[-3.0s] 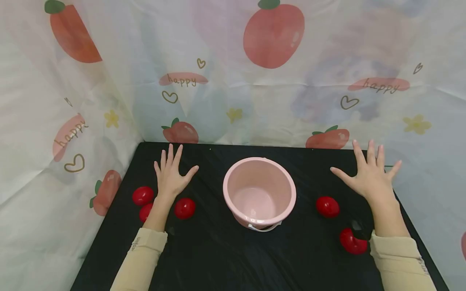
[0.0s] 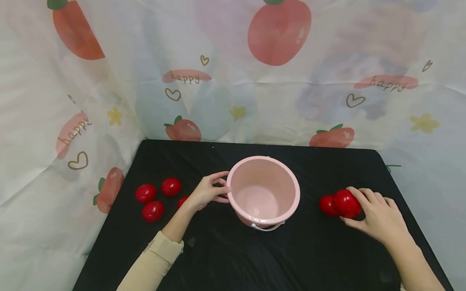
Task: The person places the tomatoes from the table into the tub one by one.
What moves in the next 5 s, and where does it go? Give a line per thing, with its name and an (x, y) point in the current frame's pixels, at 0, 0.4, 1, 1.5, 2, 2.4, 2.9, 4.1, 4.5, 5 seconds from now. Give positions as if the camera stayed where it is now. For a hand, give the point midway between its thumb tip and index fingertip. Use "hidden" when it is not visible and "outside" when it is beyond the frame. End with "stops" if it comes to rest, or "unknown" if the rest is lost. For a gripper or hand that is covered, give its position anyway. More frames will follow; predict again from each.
red tomato: (347, 204) (313, 179) (263, 180) (249, 189) (252, 193) stops
right hand: (353, 205) (318, 179) (271, 180) (257, 190) (260, 193) (262, 191) (261, 187) (326, 179) (334, 201) (339, 208)

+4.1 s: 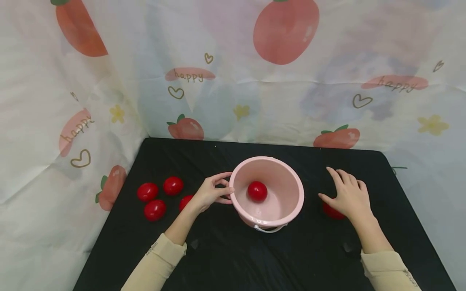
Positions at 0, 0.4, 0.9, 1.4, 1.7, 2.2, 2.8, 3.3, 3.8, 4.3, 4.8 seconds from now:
red tomato: (333, 210) (333, 210) (334, 208) (334, 208) (333, 196) (317, 168) (267, 177) (250, 191) (247, 199) (247, 204) (247, 204)
right hand: (331, 181) (338, 203) (344, 210) (342, 209) (342, 197) (325, 170) (277, 179) (260, 193) (256, 199) stops

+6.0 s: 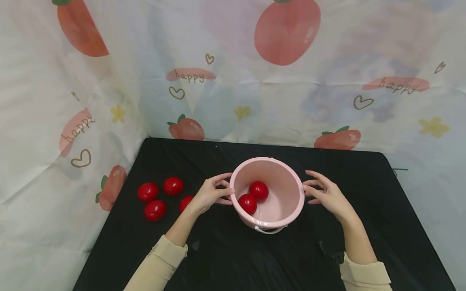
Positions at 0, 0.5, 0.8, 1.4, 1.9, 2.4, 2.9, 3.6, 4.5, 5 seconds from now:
red tomato: (186, 204) (186, 204) (186, 204) (186, 204) (186, 204) (191, 207) (198, 188) (255, 175) (276, 202) (276, 206)
left hand: (242, 182) (242, 182) (241, 182) (206, 198) (196, 207) (197, 206) (205, 187) (259, 174) (281, 201) (281, 204)
right hand: (311, 178) (307, 185) stops

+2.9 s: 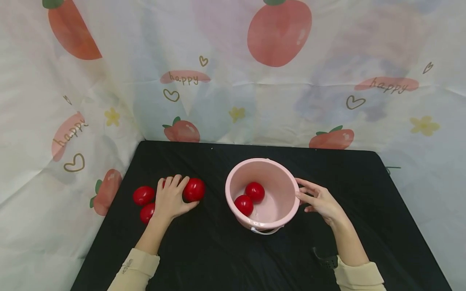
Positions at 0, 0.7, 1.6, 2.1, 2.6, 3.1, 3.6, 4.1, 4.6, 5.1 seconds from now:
red tomato: (193, 190) (250, 175) (272, 202) (272, 206) stops
left hand: (201, 189) (255, 174) (277, 201) (277, 204) (279, 200) (267, 184) (212, 184) (176, 209) (165, 214) (159, 213)

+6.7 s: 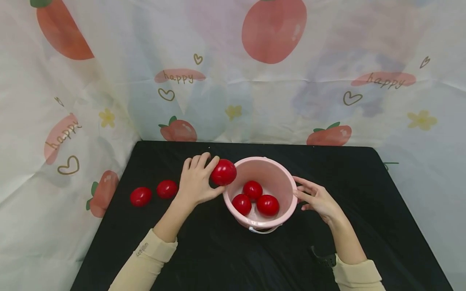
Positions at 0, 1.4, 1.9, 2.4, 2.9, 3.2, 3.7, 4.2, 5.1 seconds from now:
red tomato: (224, 172) (260, 211) stops
red tomato: (167, 189) (167, 189) (167, 189) (167, 189) (167, 189) (167, 189) (167, 189) (167, 189) (210, 161)
left hand: (229, 172) (266, 208) (264, 209) (262, 184) (203, 163) (182, 173) (175, 187) (175, 189) (216, 161)

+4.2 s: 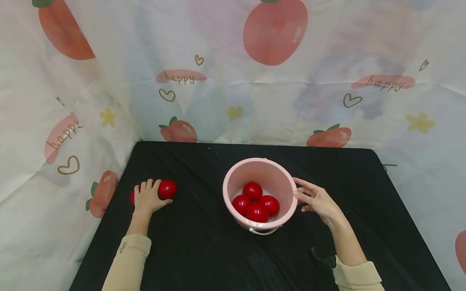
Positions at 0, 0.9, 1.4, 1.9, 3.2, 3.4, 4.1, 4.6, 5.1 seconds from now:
red tomato: (167, 190) (210, 161) (254, 173) (266, 185) stops
left hand: (175, 189) (217, 162) (257, 172) (270, 184) (263, 177) (242, 167) (162, 183) (150, 197) (150, 198)

